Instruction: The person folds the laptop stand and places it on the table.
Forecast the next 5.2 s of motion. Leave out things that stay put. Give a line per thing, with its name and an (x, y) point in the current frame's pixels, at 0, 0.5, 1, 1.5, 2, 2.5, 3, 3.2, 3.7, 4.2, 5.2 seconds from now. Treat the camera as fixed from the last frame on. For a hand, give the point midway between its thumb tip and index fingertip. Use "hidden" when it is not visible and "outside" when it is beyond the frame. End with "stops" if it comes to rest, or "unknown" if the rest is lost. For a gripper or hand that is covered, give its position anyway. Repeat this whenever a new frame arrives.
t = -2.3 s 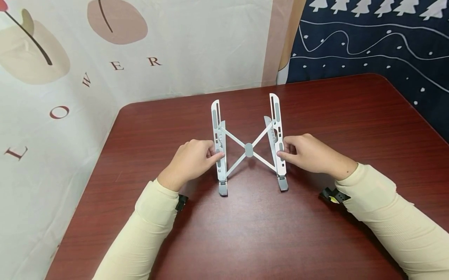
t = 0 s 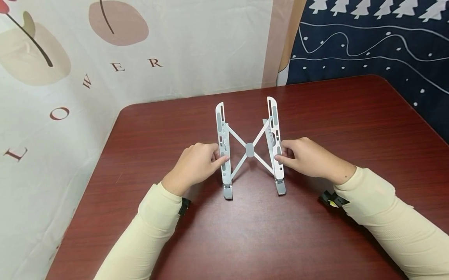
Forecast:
left hand: (216, 161) (217, 162) (218, 163) (219, 163) (220, 164) (221, 165) (221, 165) (222, 166) (223, 167) (224, 167) (227, 168)
right hand: (276, 159) (276, 160) (275, 161) (275, 161) (275, 162) (274, 163) (273, 164) (273, 164) (272, 165) (271, 166) (270, 168)

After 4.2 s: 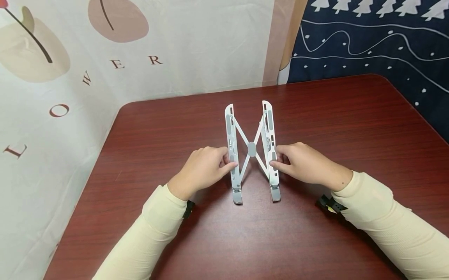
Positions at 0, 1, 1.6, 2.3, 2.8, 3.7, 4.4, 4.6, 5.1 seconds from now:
left hand: (225, 166) (227, 167) (228, 168) (230, 169) (231, 169) (233, 170) (234, 171) stops
right hand: (271, 165) (270, 167) (270, 168) (269, 169) (268, 170) (265, 172) (264, 173) stops

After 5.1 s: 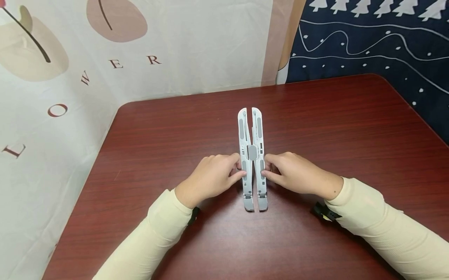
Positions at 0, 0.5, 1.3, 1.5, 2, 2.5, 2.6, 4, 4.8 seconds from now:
left hand: (235, 172) (237, 174) (238, 174) (238, 174) (239, 177) (240, 182) (240, 183) (238, 182) (234, 178)
right hand: (261, 174) (260, 176) (260, 177) (260, 176) (263, 162) (256, 119) (252, 116) (246, 117) (250, 116)

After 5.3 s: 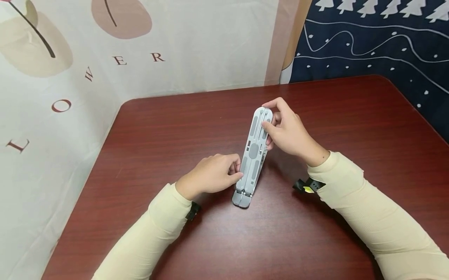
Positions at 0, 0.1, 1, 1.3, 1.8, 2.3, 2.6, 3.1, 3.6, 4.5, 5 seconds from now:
left hand: (233, 174) (233, 174) (230, 171) (228, 168) (229, 166) (235, 167) (233, 169) (233, 175) (233, 176) (226, 170) (224, 167)
right hand: (255, 115) (255, 115) (260, 114) (261, 113) (261, 113) (276, 105) (273, 119) (273, 136) (270, 138) (272, 142) (277, 147)

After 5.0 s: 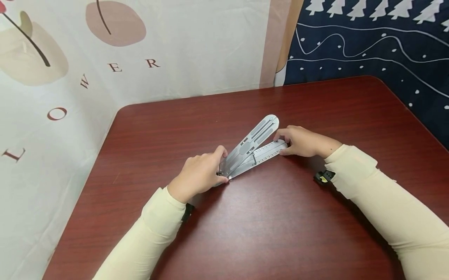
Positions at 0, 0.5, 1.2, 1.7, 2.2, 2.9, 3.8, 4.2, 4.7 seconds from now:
left hand: (220, 170) (220, 166) (219, 160) (219, 156) (218, 153) (220, 150) (221, 146) stops
right hand: (272, 148) (278, 153) (280, 155) (281, 157) (284, 163) (284, 169) (283, 180) (280, 186) (278, 189)

